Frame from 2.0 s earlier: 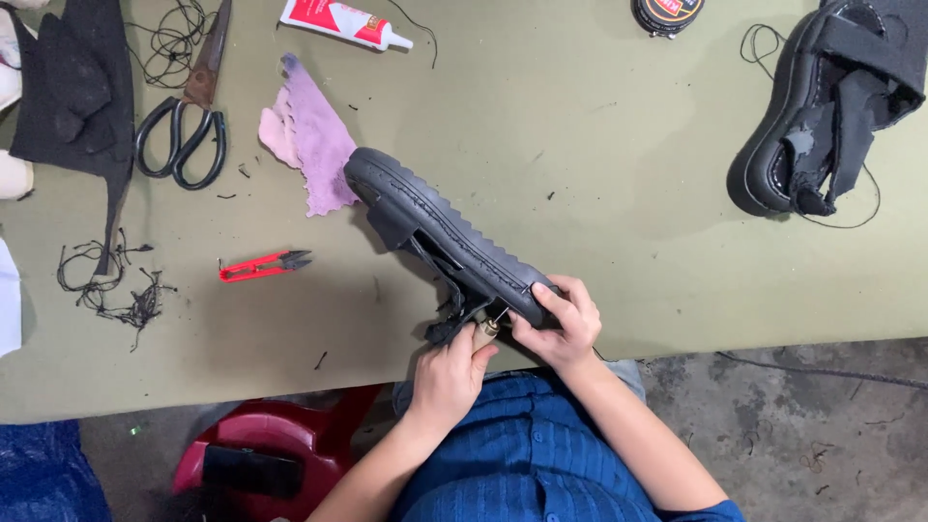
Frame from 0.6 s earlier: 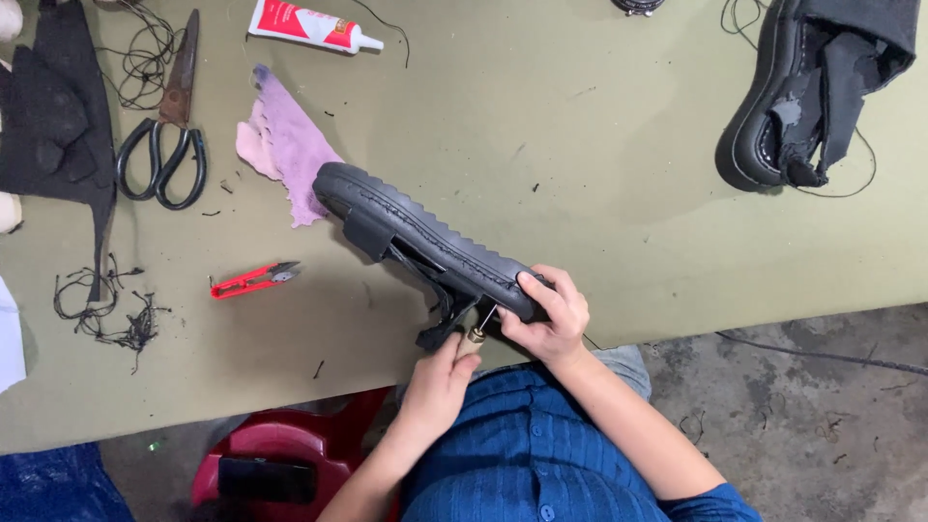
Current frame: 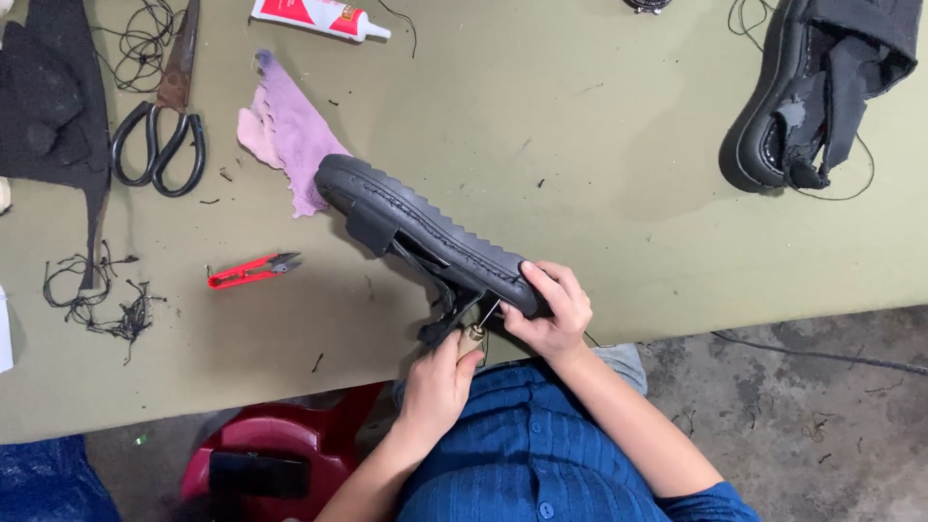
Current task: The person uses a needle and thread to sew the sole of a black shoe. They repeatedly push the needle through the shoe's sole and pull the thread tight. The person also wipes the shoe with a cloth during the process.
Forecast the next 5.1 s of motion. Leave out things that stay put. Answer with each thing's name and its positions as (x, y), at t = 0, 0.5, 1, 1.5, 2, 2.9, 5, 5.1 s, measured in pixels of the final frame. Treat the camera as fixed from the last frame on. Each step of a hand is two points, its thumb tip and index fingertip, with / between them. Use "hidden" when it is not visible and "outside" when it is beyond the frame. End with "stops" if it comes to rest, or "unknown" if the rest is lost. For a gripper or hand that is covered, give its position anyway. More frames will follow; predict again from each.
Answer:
black sandal: (425, 242) (424, 244) (426, 247) (450, 233) (452, 226) (479, 200) stops
wooden-handled sewing awl: (474, 334) (475, 338) (471, 340) (465, 357) (457, 331) (459, 291) hidden hidden
black sewing thread: (486, 351) (525, 273) (528, 276) (536, 233) (546, 237) (482, 325) hidden (393, 317)
left hand: (477, 355)/(465, 335) (471, 357)/(474, 364) (468, 360)/(470, 351) (466, 357)/(471, 381) (459, 347)/(458, 343) (460, 303)/(447, 298) unknown
right hand: (508, 298)/(528, 266) (502, 304)/(567, 261) (501, 305)/(564, 261) (520, 290)/(578, 243) (518, 289)/(562, 236) (513, 253)/(512, 232) (501, 196)/(495, 190) (520, 172)/(504, 164)

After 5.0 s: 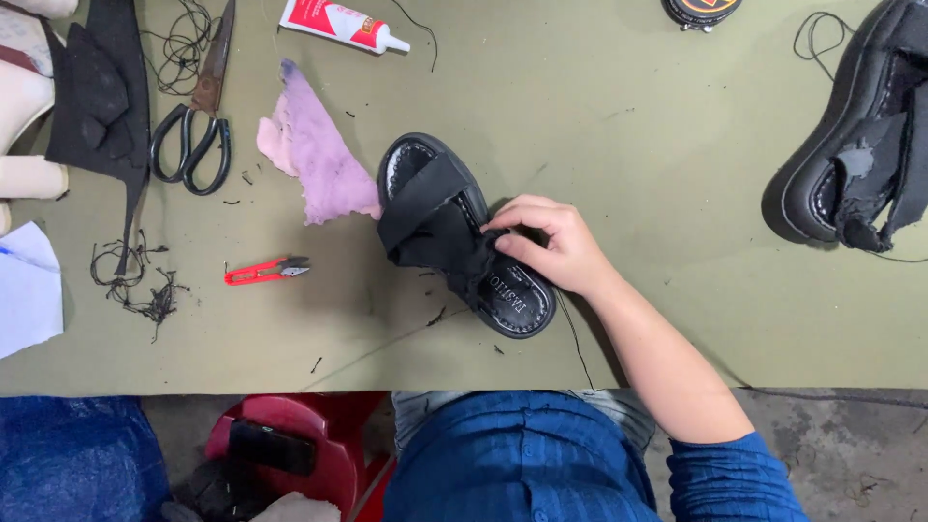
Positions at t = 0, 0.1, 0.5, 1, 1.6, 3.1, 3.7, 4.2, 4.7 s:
black sandal: (458, 236) (458, 238) (478, 266) (442, 273) (399, 300) (409, 299) (392, 302) (425, 271) (418, 273)
wooden-handled sewing awl: hidden hidden (476, 149) (430, 158) (394, 218) (377, 231) (316, 271) (379, 383) (433, 378)
black sewing thread: hidden (381, 339) (557, 267) (536, 285) (492, 344) (640, 427) (345, 311) stops
right hand: (489, 238)/(486, 231) (509, 218)/(494, 207) (568, 291)/(564, 281) (532, 323)/(535, 327) (476, 423)/(498, 438) outside (582, 448)/(586, 398) (465, 377)/(508, 308) (463, 373)/(492, 313)

